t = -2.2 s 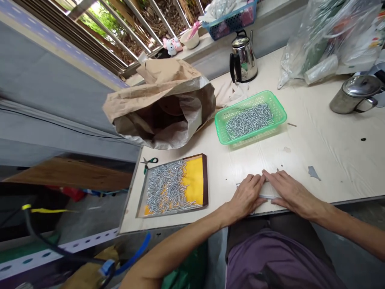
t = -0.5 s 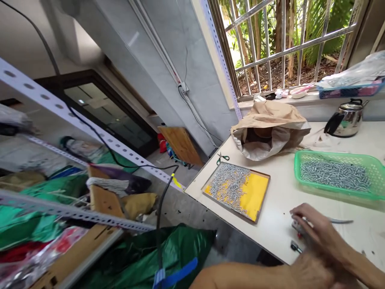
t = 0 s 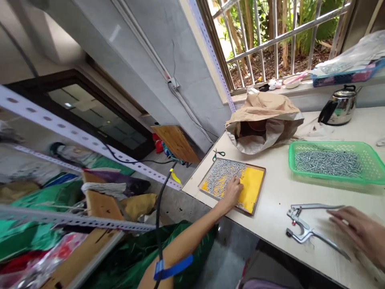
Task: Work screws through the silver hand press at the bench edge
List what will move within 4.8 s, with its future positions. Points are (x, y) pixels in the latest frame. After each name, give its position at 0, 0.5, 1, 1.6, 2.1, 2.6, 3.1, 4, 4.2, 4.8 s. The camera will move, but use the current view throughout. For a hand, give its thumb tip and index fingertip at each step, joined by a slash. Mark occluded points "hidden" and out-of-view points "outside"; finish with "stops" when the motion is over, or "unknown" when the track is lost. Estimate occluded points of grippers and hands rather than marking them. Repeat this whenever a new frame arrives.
silver hand press: (305, 226) (306, 226) (306, 231) (301, 238) (303, 236) (316, 235) (317, 223) (303, 214) (301, 221) (302, 222)
small silver screw: hidden (289, 223) (291, 234) (289, 244) (287, 245) hidden hidden hidden hidden hidden
left hand: (240, 185)/(240, 190) (290, 223)/(286, 225) (292, 234)/(285, 237) (296, 248)/(283, 247) (293, 243)/(282, 247) (320, 248)/(321, 227) (320, 235)/(322, 219) (337, 275)/(341, 247) (283, 208)/(285, 210) (241, 172)/(241, 175)
right hand: (334, 217)/(324, 211) (331, 240)/(326, 247) (336, 247)/(327, 253) (324, 255)/(315, 212) (324, 251)/(323, 228) (328, 247)/(325, 231) (328, 230)/(327, 220) (279, 208)/(278, 215) (310, 175)/(303, 174) (319, 236)/(313, 232)

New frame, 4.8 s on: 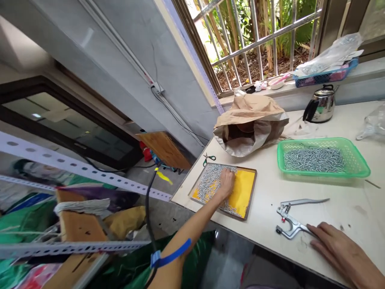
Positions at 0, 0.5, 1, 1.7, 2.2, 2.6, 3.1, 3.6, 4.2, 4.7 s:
silver hand press: (294, 222) (296, 222) (300, 228) (299, 234) (300, 237) (300, 237) (299, 237) (299, 236) (313, 236) (316, 230)
small silver screw: hidden (271, 211) (287, 233) (289, 244) (289, 248) (288, 247) (288, 247) (287, 248) hidden hidden
left hand: (232, 175)/(233, 179) (270, 210)/(268, 211) (291, 232)/(286, 234) (294, 245)/(284, 247) (288, 246)/(287, 252) (290, 246)/(286, 252) (291, 246)/(285, 251) (286, 241)/(280, 250) (319, 242)/(320, 230) (321, 243)/(320, 224)
right hand: (311, 234)/(305, 230) (323, 235)/(320, 246) (331, 243)/(319, 244) (331, 250)/(314, 242) (332, 253)/(321, 252) (321, 254)/(313, 213) (325, 253)/(307, 206) (327, 249)/(315, 219) (323, 242)/(319, 232) (325, 243)/(318, 219)

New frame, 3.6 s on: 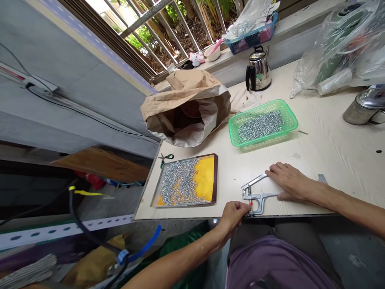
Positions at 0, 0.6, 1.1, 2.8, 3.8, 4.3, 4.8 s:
silver hand press: (259, 194) (269, 189) (269, 185) (257, 189) (259, 190) (260, 191) (260, 195)
small silver screw: hidden hidden hidden hidden (251, 197) (252, 201) (253, 207)
left hand: (250, 203)/(247, 212) (272, 192)/(272, 183) (273, 192)/(271, 179) (194, 171)/(197, 174) (253, 194)/(251, 197) (256, 199)/(249, 208) (257, 205)/(249, 213)
right hand: (278, 195)/(268, 176) (276, 191)/(271, 185) (276, 191)/(269, 175) (268, 190)/(267, 184) (276, 189)/(277, 197) (278, 191)/(277, 198) (275, 200)/(262, 172)

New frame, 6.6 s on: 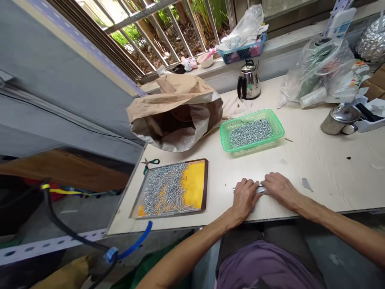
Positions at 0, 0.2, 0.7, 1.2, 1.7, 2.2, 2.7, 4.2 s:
silver hand press: (260, 189) (248, 182) (244, 191) (238, 194) (243, 191) (248, 191) (252, 193) (252, 199)
small silver screw: hidden hidden hidden hidden hidden hidden (241, 199) (245, 211)
left hand: (260, 191)/(259, 184) (263, 195)/(265, 185) (271, 203)/(272, 196) (269, 205)/(269, 197) (181, 168)/(184, 171) (182, 169)/(187, 172) (242, 198)/(241, 203) (251, 209)/(243, 216)
right hand: (263, 187)/(263, 186) (266, 191)/(261, 173) (253, 172)/(250, 175) (217, 177)/(213, 180) (253, 181)/(251, 176) (263, 193)/(262, 199) (273, 192)/(270, 200) (267, 202)/(254, 176)

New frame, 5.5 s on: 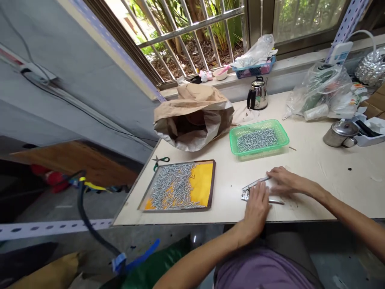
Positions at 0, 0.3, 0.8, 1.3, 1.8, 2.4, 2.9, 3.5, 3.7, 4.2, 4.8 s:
silver hand press: (253, 190) (253, 197) (247, 202) (249, 199) (255, 197) (255, 198) (256, 198) (256, 201) (255, 202) (258, 200) (267, 194)
small silver screw: hidden hidden hidden hidden (217, 184) (245, 206) (247, 208) (248, 212) (247, 213) hidden hidden
left hand: (271, 203)/(270, 188) (285, 219)/(280, 198) (208, 196)/(213, 194) (189, 175)/(189, 179) (213, 183)/(214, 186) (248, 204)/(243, 208) (252, 206)/(244, 211) (252, 210)/(245, 215) (253, 210)/(245, 216) (260, 206)/(258, 191) (268, 198)/(267, 190)
right hand: (271, 188)/(266, 179) (261, 174)/(257, 174) (235, 188)/(235, 193) (260, 171)/(260, 170) (267, 198)/(264, 200) (272, 201)/(267, 206) (271, 202)/(267, 206) (264, 205)/(259, 180) (263, 205)/(258, 179) (265, 203)/(263, 189) (274, 194)/(270, 190)

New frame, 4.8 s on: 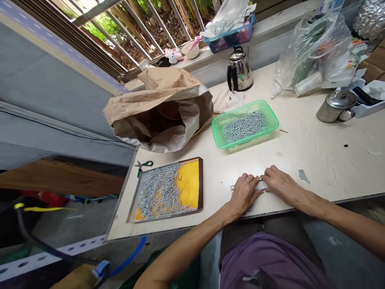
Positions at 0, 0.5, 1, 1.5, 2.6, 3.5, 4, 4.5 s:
silver hand press: (260, 185) (258, 177) (248, 180) (244, 185) (251, 192) (249, 191) stops
left hand: (262, 189)/(260, 181) (261, 185)/(260, 173) (277, 206)/(274, 193) (268, 204)/(264, 189) (175, 168)/(180, 170) (240, 195)/(238, 201) (243, 195)/(240, 203) (246, 203)/(239, 212)
right hand: (268, 183)/(263, 181) (265, 181)/(260, 169) (236, 186)/(239, 190) (217, 161)/(212, 162) (276, 188)/(262, 186) (271, 189)/(265, 195) (271, 191)/(265, 197) (269, 192)/(265, 198)

